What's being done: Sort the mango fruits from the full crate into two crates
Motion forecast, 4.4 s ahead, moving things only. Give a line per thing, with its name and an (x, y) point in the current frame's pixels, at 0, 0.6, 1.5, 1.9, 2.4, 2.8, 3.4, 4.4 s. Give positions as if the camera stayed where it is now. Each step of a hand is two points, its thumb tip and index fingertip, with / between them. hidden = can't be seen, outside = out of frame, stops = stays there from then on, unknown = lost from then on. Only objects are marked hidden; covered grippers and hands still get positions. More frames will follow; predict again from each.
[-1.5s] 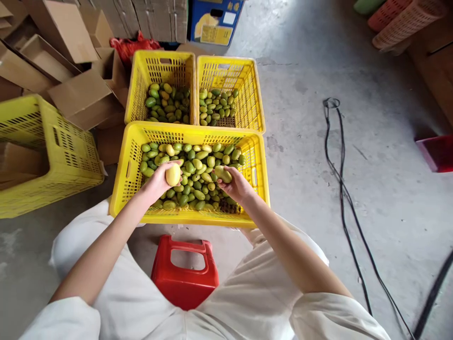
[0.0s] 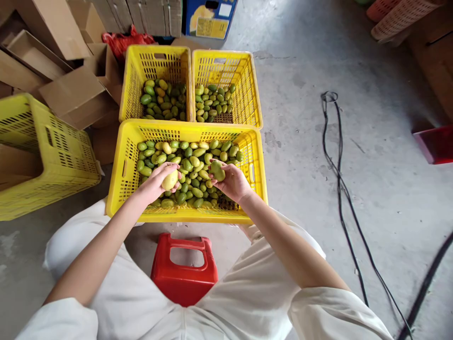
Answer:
pale yellow mango: (170, 178) (169, 176) (168, 172) (175, 170) (173, 165) (165, 166) (174, 169) (171, 171)
small olive-green mango: (218, 171) (222, 169) (222, 170) (217, 166) (225, 162) (222, 162) (228, 169) (223, 170)
left hand: (182, 170)/(176, 168) (186, 177)/(178, 172) (172, 166)/(170, 163) (180, 167)/(176, 163) (178, 164)/(171, 160) (169, 153)/(168, 161) (180, 161)/(170, 166) (171, 173)/(173, 162)
right hand: (218, 167)/(215, 161) (218, 162)/(225, 162) (220, 161)/(216, 160) (217, 158)/(219, 161) (226, 154)/(220, 153) (222, 158)/(225, 157) (222, 151)/(224, 161) (219, 154)/(213, 164)

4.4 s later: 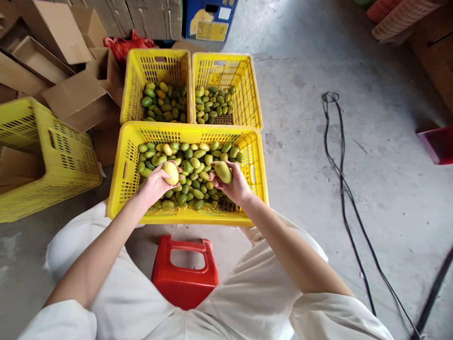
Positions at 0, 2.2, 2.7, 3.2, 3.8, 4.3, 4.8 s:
pale yellow mango: (171, 173) (164, 178) (164, 175) (164, 176) (160, 180) (159, 119) hidden
small olive-green mango: (223, 172) (222, 183) (220, 178) hidden hidden hidden hidden
left hand: (171, 175)/(173, 164) (169, 167)/(170, 170) (170, 163)/(168, 167) (168, 164)/(168, 167) (161, 177)/(161, 175) (158, 111)/(160, 113) (175, 152)/(172, 148)
right hand: (219, 156)/(213, 165) (211, 177)/(217, 176) (215, 171)/(222, 167) (206, 177)/(205, 177) (201, 205)/(201, 210) (203, 202)/(202, 206) (203, 202)/(202, 207)

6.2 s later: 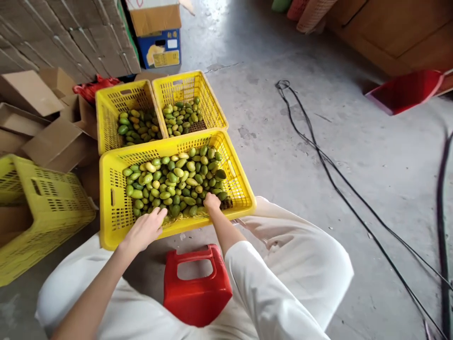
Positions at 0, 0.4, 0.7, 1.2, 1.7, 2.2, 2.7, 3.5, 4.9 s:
plump light green mango: hidden hidden hidden (157, 195) (146, 180) (140, 185) (134, 184) (135, 183) (134, 188)
slender green mango: hidden hidden hidden (202, 178) (190, 176) (193, 168) (194, 167) (198, 167) (184, 179)
left hand: (157, 222)/(165, 219) (158, 218)/(168, 214) (157, 211)/(165, 206) (157, 188)/(162, 182) (143, 178)/(144, 177) (127, 174)/(134, 181) (124, 172)/(132, 177) (129, 170)/(127, 182) (127, 180)/(138, 179)
right hand: (200, 201)/(205, 198) (201, 198)/(205, 195) (204, 195)/(207, 188) (199, 174)/(198, 174) (186, 169)/(185, 172) (191, 157)/(192, 163) (191, 160)/(189, 160) (188, 154)/(199, 165) (170, 183)/(183, 176)

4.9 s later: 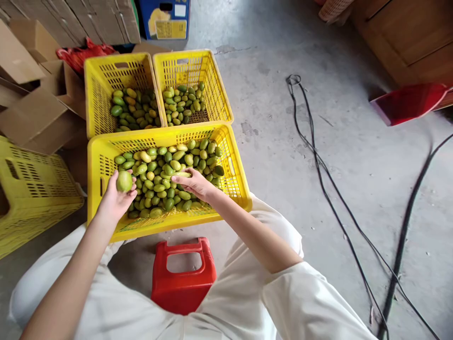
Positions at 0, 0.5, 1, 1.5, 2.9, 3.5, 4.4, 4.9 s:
plump light green mango: (125, 181) (130, 186) (136, 179) (136, 181) (147, 194) (148, 187) (150, 191) (142, 191)
left hand: (118, 172)/(130, 172) (127, 176)/(137, 174) (136, 170)/(137, 171) (140, 179)/(140, 172) (152, 182)/(151, 188) (152, 182)/(145, 184) (145, 183)/(154, 181) (142, 171)/(148, 183)
right hand: (166, 180)/(180, 172) (171, 170)/(176, 174) (173, 160)/(176, 171) (170, 169)/(176, 168) (172, 170)/(182, 172) (169, 178)/(178, 173) stops

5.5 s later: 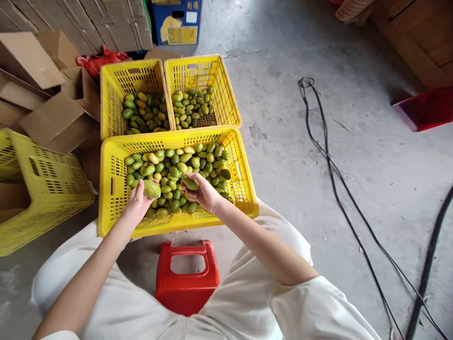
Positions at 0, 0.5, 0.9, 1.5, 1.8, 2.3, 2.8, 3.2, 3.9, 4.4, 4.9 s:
left hand: (148, 173)/(151, 181) (152, 182)/(159, 184) (165, 187)/(159, 185) (152, 181)/(151, 178) (159, 185)/(158, 181) (154, 183)/(160, 181) (163, 190)/(155, 185) (154, 183)/(156, 181) (166, 190)/(161, 186) (156, 184)/(156, 181) (163, 188)/(158, 185)

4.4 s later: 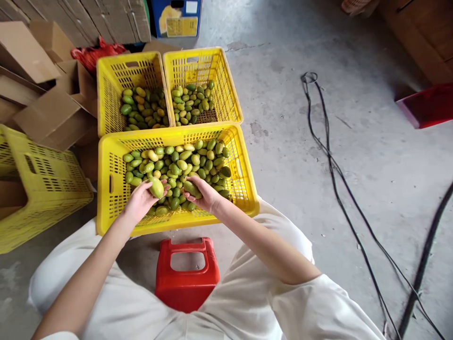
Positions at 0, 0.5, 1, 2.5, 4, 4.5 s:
slender green mango: (193, 189) (189, 187) (184, 184) (183, 184) (189, 184) (188, 185)
left hand: (155, 182)/(155, 179) (163, 186)/(157, 183) (159, 183)/(159, 179) (153, 176)/(150, 180) (157, 180)/(155, 182) (169, 192)/(165, 186)

